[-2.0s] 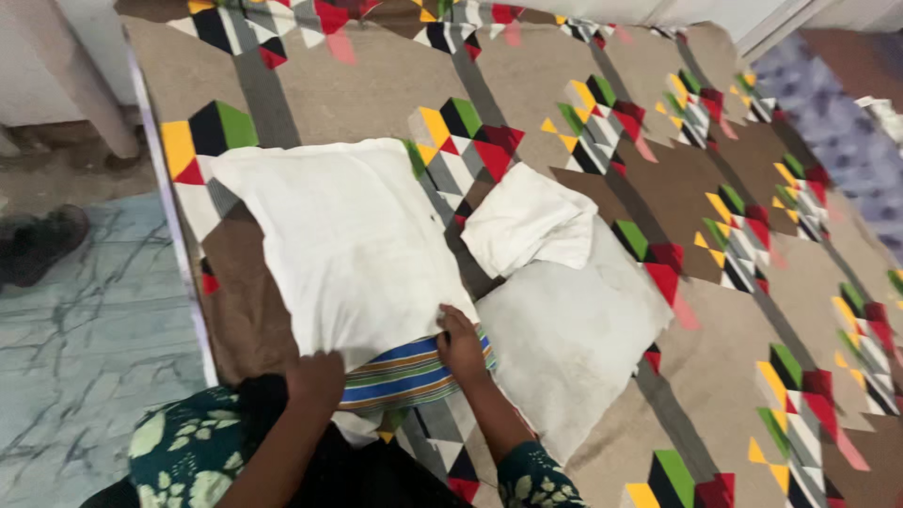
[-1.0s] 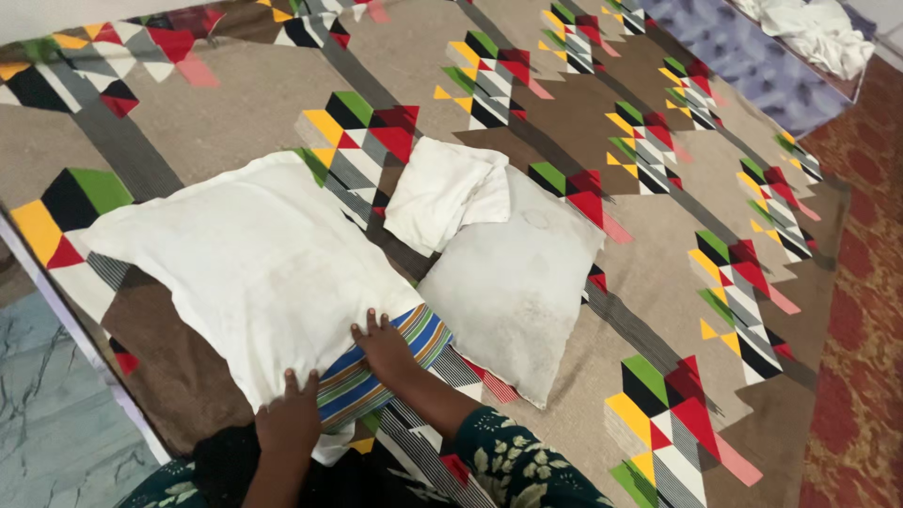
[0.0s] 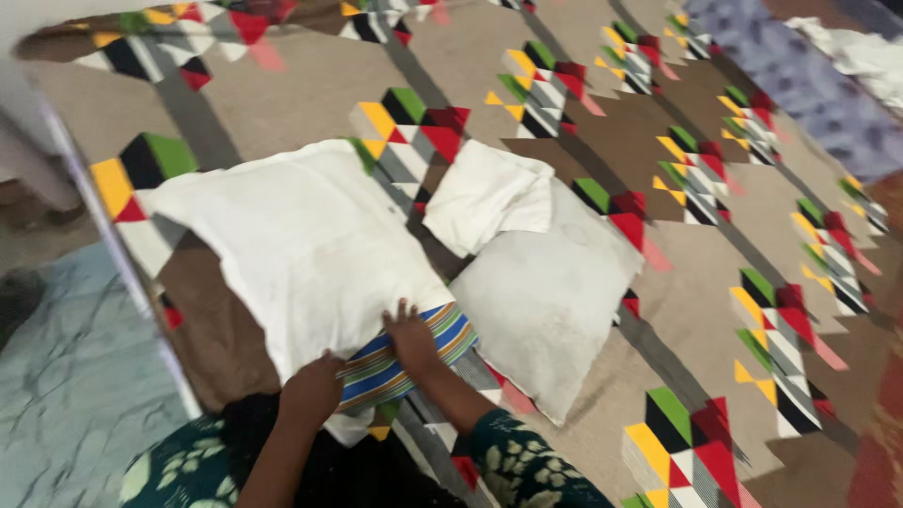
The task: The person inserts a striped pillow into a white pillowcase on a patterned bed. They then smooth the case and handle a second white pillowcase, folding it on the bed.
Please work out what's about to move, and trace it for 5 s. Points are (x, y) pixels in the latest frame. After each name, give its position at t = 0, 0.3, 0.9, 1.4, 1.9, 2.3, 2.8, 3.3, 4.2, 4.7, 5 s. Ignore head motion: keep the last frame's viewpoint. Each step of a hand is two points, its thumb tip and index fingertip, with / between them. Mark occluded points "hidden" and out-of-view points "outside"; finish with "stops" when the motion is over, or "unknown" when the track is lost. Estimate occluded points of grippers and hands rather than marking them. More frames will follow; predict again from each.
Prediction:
striped pillow: (381, 367) (380, 347) (365, 339) (371, 323) (381, 336) (353, 343) (372, 342) (358, 346) (351, 327) (380, 322) (379, 318)
white pillowcase with flat border: (313, 261) (300, 251) (291, 275) (286, 258) (295, 244) (294, 240) (303, 248) (300, 268) (315, 273) (301, 236) (272, 247)
left hand: (334, 378)/(343, 368) (292, 351)/(269, 336) (286, 348)/(270, 337) (312, 356)/(298, 339) (373, 396)/(368, 394) (355, 413)/(349, 416) (359, 403)/(352, 407) (348, 418)/(338, 424) (342, 399)/(337, 387) (357, 356)/(357, 342) (334, 349)/(352, 329)
right hand: (394, 344)/(384, 311) (444, 309)/(451, 296) (402, 314)/(414, 308) (419, 313)/(414, 313) (406, 364)/(408, 353) (382, 395)/(398, 358) (386, 386)/(393, 357) (373, 384)/(388, 358) (371, 367)/(388, 350) (370, 392)/(380, 351) (376, 414)/(388, 358)

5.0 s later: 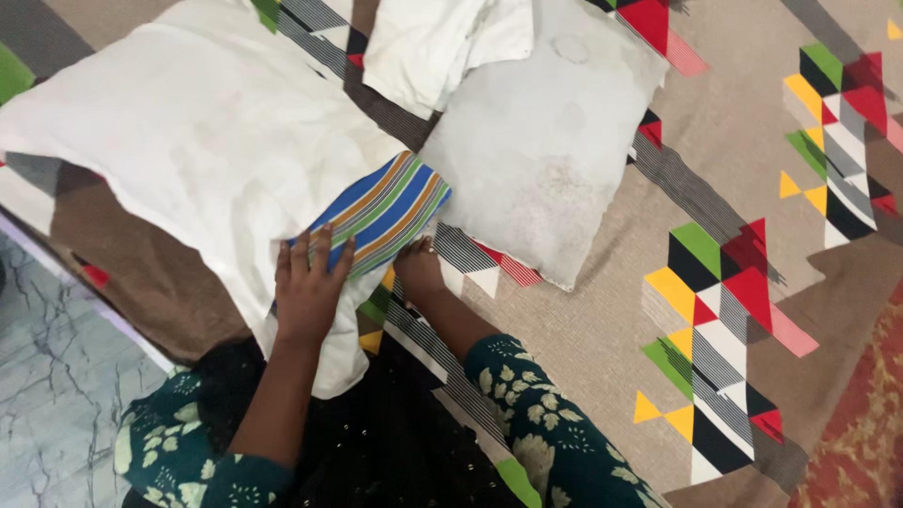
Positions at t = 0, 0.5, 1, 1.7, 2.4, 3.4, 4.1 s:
striped pillow: (378, 214) (343, 209) (338, 209) (336, 216) (284, 231) (349, 263) (338, 233)
white pillowcase with flat border: (205, 148) (184, 171) (200, 171) (175, 168) (112, 189) (213, 194) (195, 174)
left hand: (334, 266)/(347, 237) (276, 254)/(284, 213) (264, 257)/(263, 214) (255, 276)/(261, 238) (289, 280)/(295, 226) (325, 329)/(301, 285) (317, 274)/(299, 278)
right hand: (413, 303)/(410, 240) (365, 265)/(362, 252) (356, 270)/(353, 242) (409, 249)/(409, 227) (342, 241)/(356, 237) (390, 266)/(405, 248) (319, 358)/(319, 331)

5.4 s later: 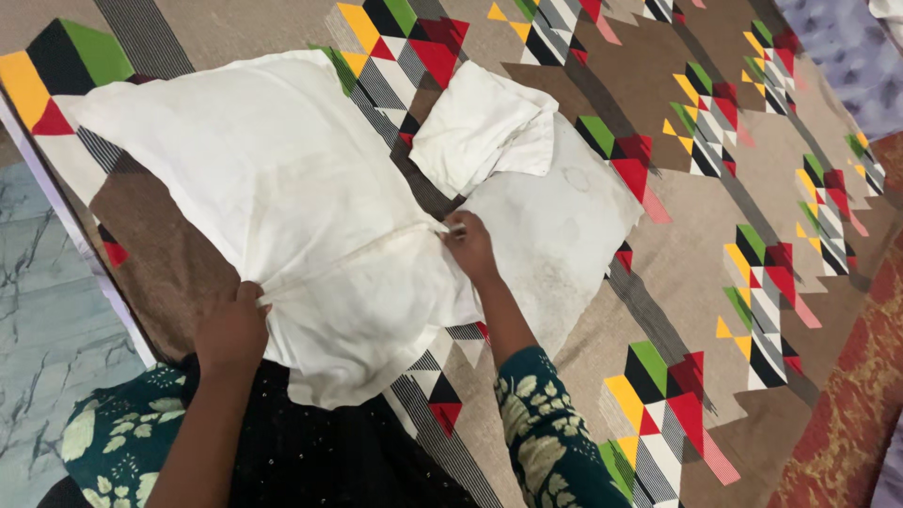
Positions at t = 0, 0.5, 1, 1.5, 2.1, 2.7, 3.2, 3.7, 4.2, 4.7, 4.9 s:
white pillowcase with flat border: (289, 205) (290, 204) (283, 220) (297, 223) (296, 221) (297, 214) (302, 203) (307, 210) (297, 217) (293, 212) (287, 212)
left hand: (267, 306)/(257, 295) (273, 321)/(270, 301) (291, 313)/(295, 294) (287, 318)/(290, 313) (282, 314)/(284, 304) (286, 320)/(283, 314) (275, 333)/(274, 321) (353, 289)/(356, 287) (352, 276)/(361, 277) (338, 276)/(345, 280) (337, 267)/(360, 269)
right hand: (443, 236)/(452, 220) (453, 201)/(455, 197) (433, 253)/(445, 236) (353, 335)/(353, 302) (340, 359)/(326, 322) (307, 334)/(311, 293) (360, 291)/(358, 279) (467, 199)/(462, 214) (455, 209)/(455, 217) (457, 206)/(459, 212) (454, 203)/(457, 207)

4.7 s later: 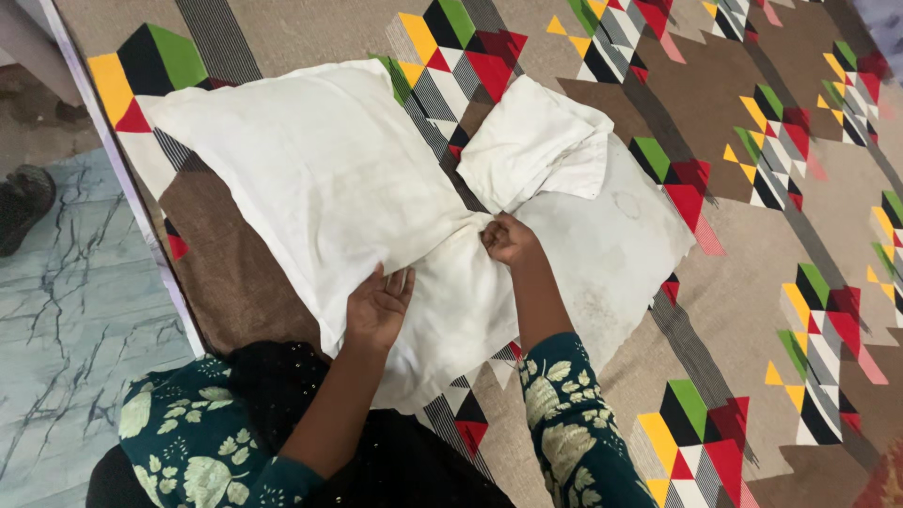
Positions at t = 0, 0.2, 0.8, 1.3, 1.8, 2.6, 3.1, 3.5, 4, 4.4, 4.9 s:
white pillowcase with flat border: (339, 209) (333, 209) (334, 214) (345, 231) (351, 232) (347, 235) (314, 202) (321, 188) (317, 168) (311, 144) (331, 149)
left hand: (377, 272)/(383, 276) (377, 262)/(398, 266) (380, 284)/(395, 287) (378, 326)/(379, 323) (340, 339)/(338, 316) (349, 332)/(347, 318) (340, 317)/(334, 284) (322, 323)/(331, 297) (193, 196)/(181, 221) (189, 123)/(151, 118) (257, 146)/(271, 146)
right hand: (495, 212)/(497, 219) (492, 209)/(494, 214) (496, 226)/(499, 220) (505, 235)/(504, 228) (492, 237)/(497, 230) (473, 243)/(471, 225) (408, 288)/(412, 260) (421, 254)/(427, 238) (394, 236)/(403, 216) (368, 256)/(387, 243) (311, 208)/(356, 205)

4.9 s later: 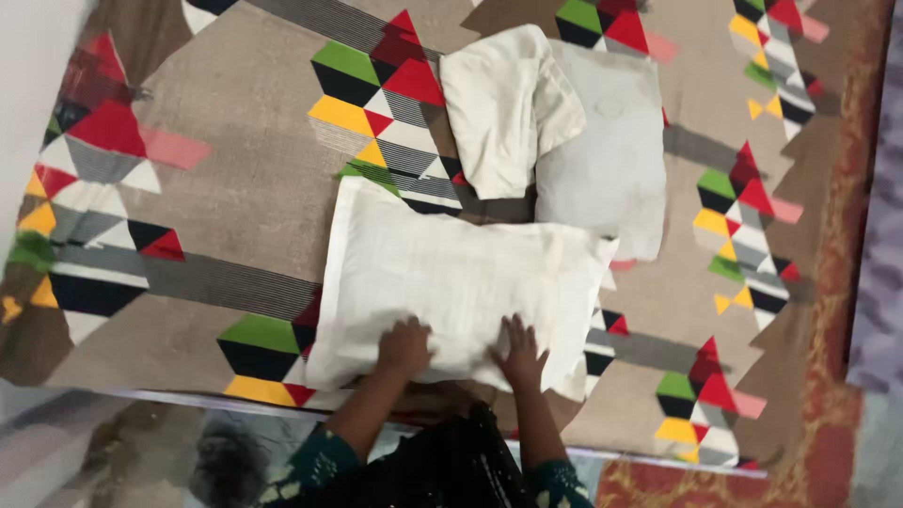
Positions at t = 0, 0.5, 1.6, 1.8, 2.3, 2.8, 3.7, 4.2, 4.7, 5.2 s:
left hand: (433, 354)/(425, 335) (419, 346)/(420, 301) (451, 374)/(446, 374) (453, 375)/(441, 374) (428, 387)/(418, 378) (388, 376)/(383, 377) (314, 367)/(327, 355) (304, 389)/(307, 398) (298, 379)/(292, 393) (333, 327)/(304, 330)
right hand: (490, 348)/(509, 316) (540, 394)/(554, 393) (526, 368)/(523, 368) (526, 378)/(523, 381) (542, 392)/(538, 393) (552, 390)/(550, 389) (590, 384)/(580, 389) (600, 404)/(597, 412) (568, 363)/(586, 357) (508, 327)/(521, 301)

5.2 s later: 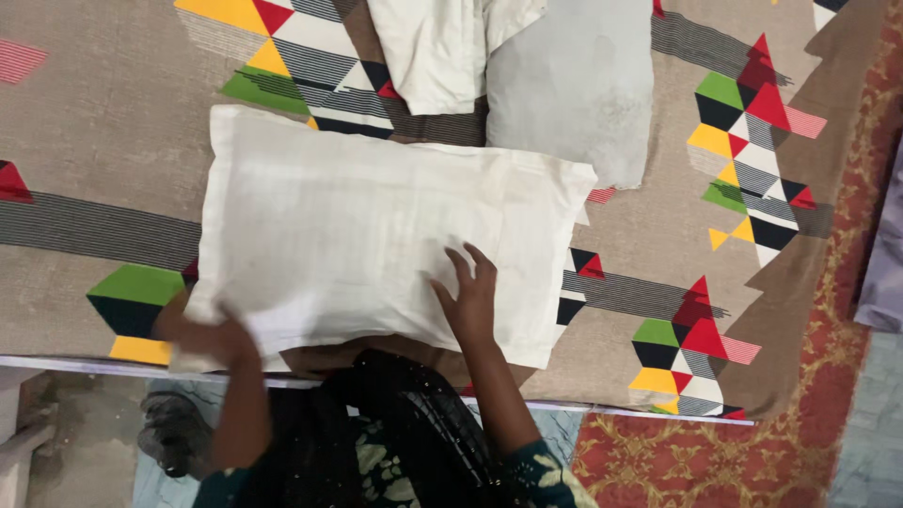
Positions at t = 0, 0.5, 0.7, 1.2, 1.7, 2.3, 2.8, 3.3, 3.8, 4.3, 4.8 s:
white pillowcase with flat border: (388, 247) (371, 228) (377, 235) (385, 240) (384, 230) (384, 229) (388, 229) (379, 221) (398, 222) (382, 210) (378, 205)
left hand: (216, 288)/(177, 293) (321, 262)/(299, 242) (248, 245)/(212, 238) (423, 297)/(403, 268) (485, 305)/(474, 298) (498, 319)/(495, 314) (505, 295)/(494, 293) (503, 298)/(494, 297) (285, 264)/(287, 267) (271, 244)/(258, 224) (219, 270)/(184, 268)
right hand: (433, 282)/(448, 251) (413, 287)/(429, 242) (460, 236)/(478, 206) (489, 258)/(505, 262) (498, 223)/(514, 224) (510, 236)/(516, 242) (509, 186)/(521, 191) (517, 198)/(525, 194) (483, 313)/(494, 311) (462, 330)/(471, 337) (477, 304)/(491, 302)

